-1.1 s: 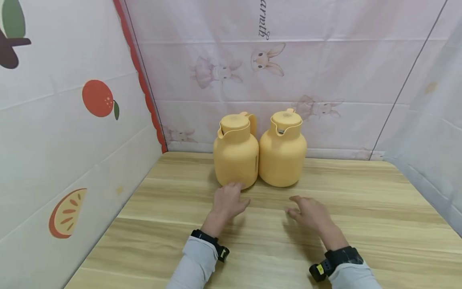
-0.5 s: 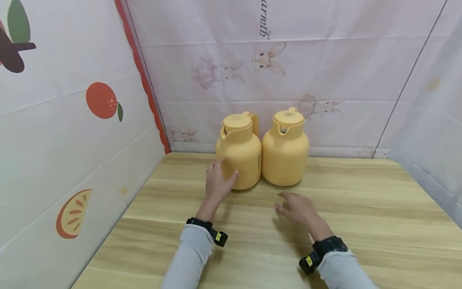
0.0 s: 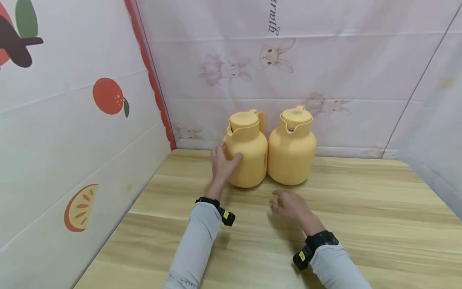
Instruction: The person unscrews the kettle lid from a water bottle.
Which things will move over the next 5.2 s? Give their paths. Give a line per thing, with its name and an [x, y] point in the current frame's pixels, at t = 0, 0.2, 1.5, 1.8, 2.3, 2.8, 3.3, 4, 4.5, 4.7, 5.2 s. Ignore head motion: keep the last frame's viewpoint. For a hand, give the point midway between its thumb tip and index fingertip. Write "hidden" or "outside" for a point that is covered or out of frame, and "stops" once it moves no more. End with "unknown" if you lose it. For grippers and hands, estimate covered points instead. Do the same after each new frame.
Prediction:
yellow thermos kettle: [245, 154] [246, 153] [246, 154] [245, 154] [246, 155] [245, 160] [244, 164] [245, 164] [245, 174] [251, 180] [263, 187]
yellow and white kettle lid: [244, 120] [244, 120] [244, 120] [241, 122] [244, 122] [242, 126] [238, 132] [242, 131] [243, 140] [250, 144] [264, 150]
left hand: [230, 148] [235, 140] [240, 139] [239, 142] [239, 138] [238, 144] [236, 148] [241, 146] [242, 156] [249, 160] [262, 168]
right hand: [268, 198] [265, 197] [266, 198] [272, 198] [273, 198] [281, 198] [288, 201] [290, 202] [295, 202] [299, 204] [306, 203]

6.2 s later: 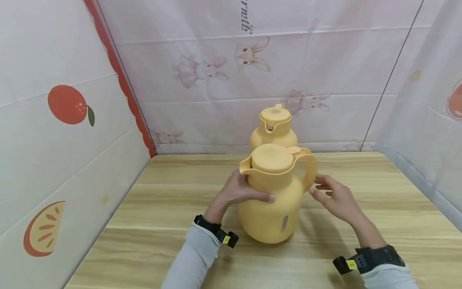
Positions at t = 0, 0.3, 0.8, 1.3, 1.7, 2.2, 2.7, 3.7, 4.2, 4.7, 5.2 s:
yellow thermos kettle: [271, 200] [280, 202] [287, 204] stops
yellow and white kettle lid: [272, 159] [282, 161] [292, 163] [293, 162] [293, 163] [293, 163] [292, 161] stops
left hand: [268, 180] [275, 182] [283, 185] [284, 185] [285, 186] [280, 177] [281, 164] [301, 161] [305, 158] stops
right hand: [308, 183] [312, 177] [318, 173] [321, 175] [322, 176] [323, 176] [323, 176] [323, 177] [325, 177] stops

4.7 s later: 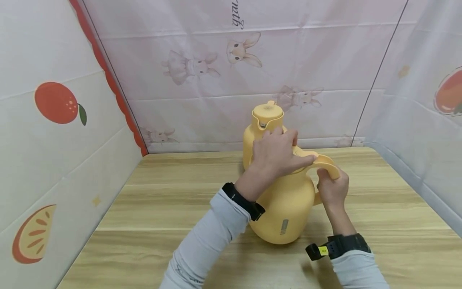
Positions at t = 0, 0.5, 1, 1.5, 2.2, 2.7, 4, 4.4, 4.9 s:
left hand: [299, 153] [299, 153] [301, 146] [290, 145] [287, 142] [295, 141] [284, 137] [276, 137] [267, 139]

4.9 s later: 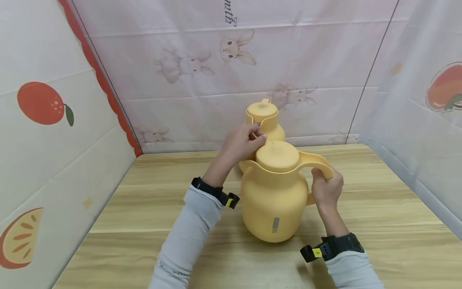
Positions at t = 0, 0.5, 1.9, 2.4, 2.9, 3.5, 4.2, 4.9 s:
left hand: [260, 138] [252, 150] [285, 173] [301, 165] [300, 154] [295, 144] [271, 134] [253, 144]

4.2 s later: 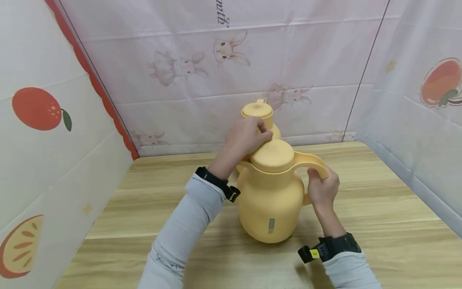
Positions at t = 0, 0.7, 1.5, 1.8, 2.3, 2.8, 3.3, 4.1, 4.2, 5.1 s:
yellow and white kettle lid: [272, 154] [272, 154] [272, 154] [272, 154] [272, 153] [272, 153] [275, 154] [276, 153] [276, 153] [272, 144]
left hand: [264, 135] [246, 146] [243, 154] [248, 153] [263, 154] [272, 154] [286, 156] [286, 155] [286, 155] [283, 139]

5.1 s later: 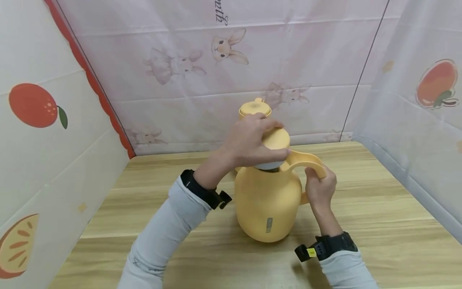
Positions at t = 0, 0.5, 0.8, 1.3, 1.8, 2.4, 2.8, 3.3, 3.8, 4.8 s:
yellow and white kettle lid: [271, 144] [260, 142] [250, 148] [233, 163] [226, 175] [223, 189] [220, 195] [214, 196] [208, 196] [209, 205]
left hand: [282, 140] [270, 135] [260, 141] [244, 158] [237, 171] [234, 189] [228, 197] [221, 198] [214, 197] [214, 203]

